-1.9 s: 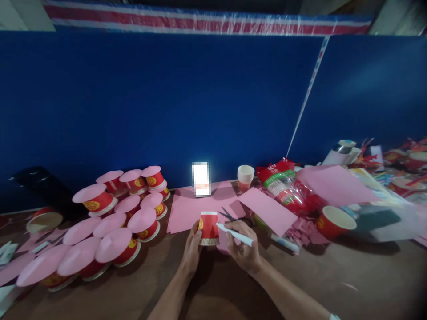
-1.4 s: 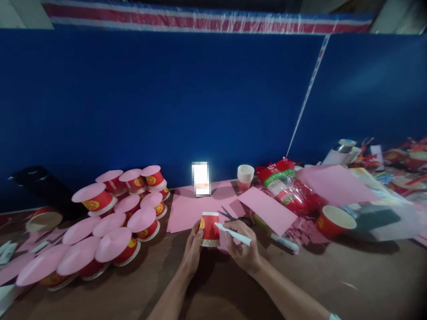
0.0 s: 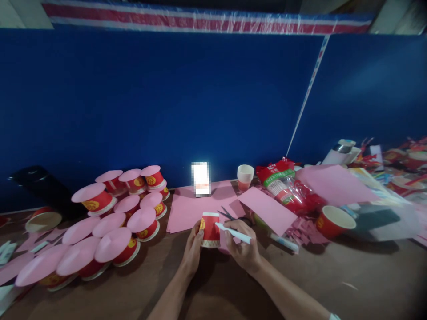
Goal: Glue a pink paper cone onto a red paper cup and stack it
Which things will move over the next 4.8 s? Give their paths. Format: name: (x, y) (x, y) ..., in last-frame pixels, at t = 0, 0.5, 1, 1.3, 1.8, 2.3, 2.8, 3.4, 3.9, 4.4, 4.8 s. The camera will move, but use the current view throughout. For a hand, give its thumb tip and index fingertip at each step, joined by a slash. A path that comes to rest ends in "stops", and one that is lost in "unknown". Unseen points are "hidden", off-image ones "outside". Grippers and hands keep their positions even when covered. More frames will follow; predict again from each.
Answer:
red paper cup with gold emblem: (211, 229) (211, 229) (208, 227) (207, 226) (204, 224) (206, 225) (202, 221) (191, 223) (197, 227) (174, 250) (172, 254)
white marker pen: (234, 233) (234, 236) (230, 229) (228, 230) (225, 232) (224, 235) (225, 231) (220, 243) (253, 263) (269, 267) (263, 258)
left hand: (202, 229)/(204, 217) (202, 230)/(204, 217) (199, 227)/(202, 216) (198, 228)/(200, 216) (197, 228)/(198, 216) (198, 227)/(199, 216) (194, 224)/(198, 215) (184, 224)/(193, 218) (197, 232)/(196, 224) (176, 262)/(168, 236) (175, 263)/(168, 239)
right hand: (228, 232)/(225, 229) (228, 234)/(223, 229) (227, 229)/(221, 221) (225, 231)/(219, 224) (221, 234)/(216, 224) (220, 237)/(216, 226) (223, 231)/(221, 217) (223, 233)/(219, 220) (247, 247)/(240, 236) (257, 275)/(252, 242) (253, 268)/(249, 241)

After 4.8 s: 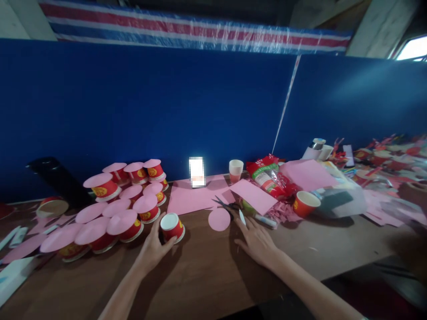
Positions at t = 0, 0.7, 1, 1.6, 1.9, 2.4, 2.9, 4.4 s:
pink paper circle: (219, 219) (219, 219) (219, 219) (212, 241) stops
rectangular pink paper sheet: (254, 196) (254, 196) (254, 196) (254, 196) (254, 196) (252, 195) (261, 184) (265, 185)
left hand: (175, 235)/(169, 217) (175, 231)/(163, 212) (177, 235)/(157, 215) (207, 267)/(210, 247) (206, 272)/(209, 251) stops
right hand: (239, 239)/(236, 218) (248, 229)/(242, 220) (236, 225)/(227, 216) (223, 246)/(217, 244) (235, 239)/(228, 234) (270, 210)/(261, 201) (279, 194)/(278, 193) (249, 227)/(248, 223)

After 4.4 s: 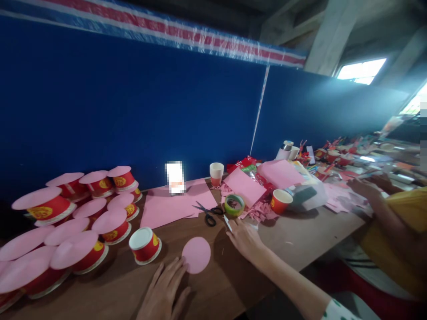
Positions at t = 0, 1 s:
right hand: (231, 231)/(230, 227) (237, 218)/(236, 216)

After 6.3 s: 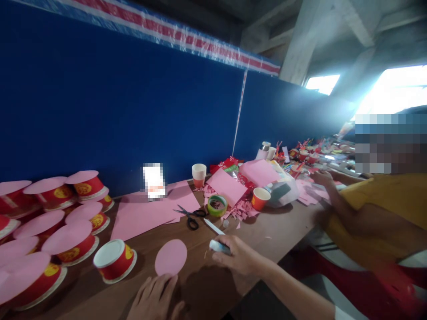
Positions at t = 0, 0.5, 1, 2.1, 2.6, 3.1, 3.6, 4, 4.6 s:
white glue tube with blue tip: (220, 247) (211, 255) (210, 252) (196, 224) (193, 223) (192, 225) stops
right hand: (216, 257)/(216, 255) (206, 267)/(205, 259) (207, 264)/(204, 254) (195, 228)/(192, 223) (193, 227)/(190, 220) (192, 229)/(190, 223) (194, 230)/(194, 223) (193, 230)/(192, 223) (191, 231)/(190, 228)

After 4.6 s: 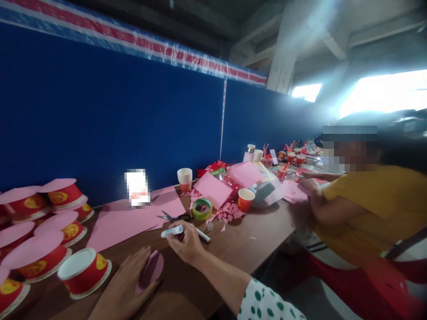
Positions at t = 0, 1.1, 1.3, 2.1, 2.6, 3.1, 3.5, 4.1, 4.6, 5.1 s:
pink paper circle: (150, 271) (151, 270) (151, 270) (150, 267) (148, 267) (149, 265) (151, 263) (155, 259) stops
white glue tube with blue tip: (172, 231) (171, 233) (171, 233) (170, 233) (165, 243) (163, 246) (161, 248) (163, 245) (163, 244) (158, 252)
left hand: (154, 278)/(153, 250) (154, 276)/(153, 249) (155, 277)/(154, 249) (153, 276)/(152, 248) (151, 284)/(149, 247) (143, 280)/(147, 246) (136, 272)/(149, 257) (137, 268)/(152, 254) (135, 267)/(152, 253) (134, 270)/(150, 255)
right hand: (169, 235)/(168, 232) (168, 235)/(168, 234) (169, 235)/(168, 234) (168, 235)/(168, 233) (164, 247)/(162, 241) (161, 253)/(158, 248) (160, 253)/(158, 249) (161, 252)/(159, 246) (162, 249)/(158, 243) (156, 258)/(154, 252)

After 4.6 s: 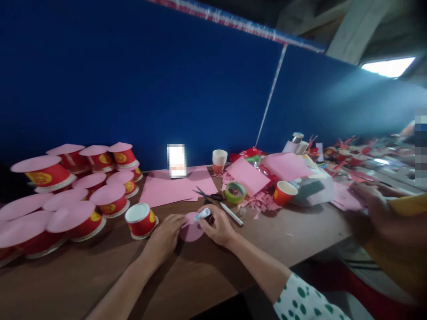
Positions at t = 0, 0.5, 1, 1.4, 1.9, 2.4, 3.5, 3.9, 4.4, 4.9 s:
white glue tube with blue tip: (202, 215) (198, 221) (194, 226) (192, 227) (198, 220) (192, 228) (196, 219) (199, 221) (191, 228) (202, 220)
right hand: (201, 220)/(198, 214) (196, 226)/(194, 220) (192, 232)/(189, 226) (190, 233)/(189, 230) (195, 220)/(195, 225) (190, 228)/(189, 226) (193, 222)/(192, 221) (194, 223)/(193, 225) (188, 234)/(187, 230) (198, 220)/(199, 224)

